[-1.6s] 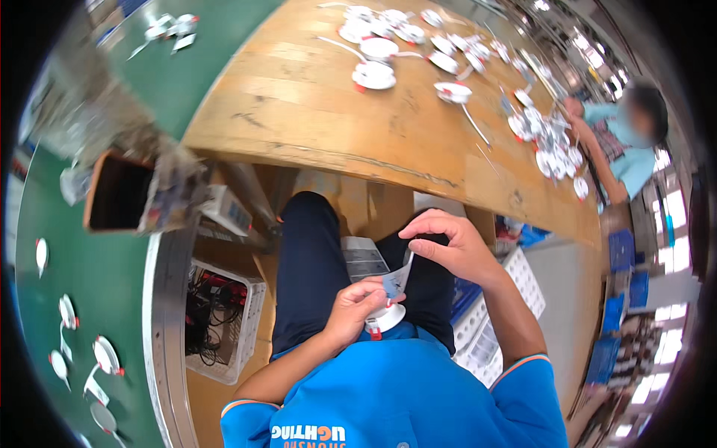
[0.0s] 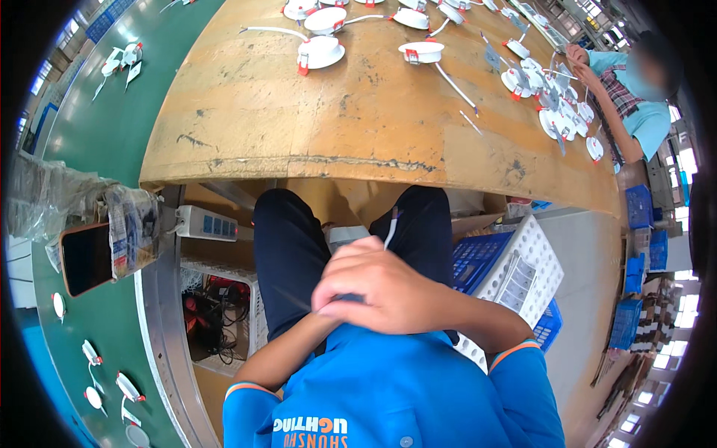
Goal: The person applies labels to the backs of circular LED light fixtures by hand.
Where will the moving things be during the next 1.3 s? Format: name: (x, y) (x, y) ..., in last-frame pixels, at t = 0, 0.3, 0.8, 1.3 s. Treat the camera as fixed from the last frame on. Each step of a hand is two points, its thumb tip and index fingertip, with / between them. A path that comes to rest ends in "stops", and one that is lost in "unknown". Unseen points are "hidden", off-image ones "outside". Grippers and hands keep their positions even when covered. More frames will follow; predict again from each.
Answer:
white round LED light fixture with cable: hidden (365, 318) (369, 309) (366, 297)
grey printed label: hidden (334, 331) (361, 282) (363, 298)
left hand: (369, 277)/(359, 262) (369, 288)/(372, 273) stops
right hand: (330, 313)/(329, 308) (342, 308)/(338, 308) (383, 271)/(382, 269) (389, 284)/(388, 280)

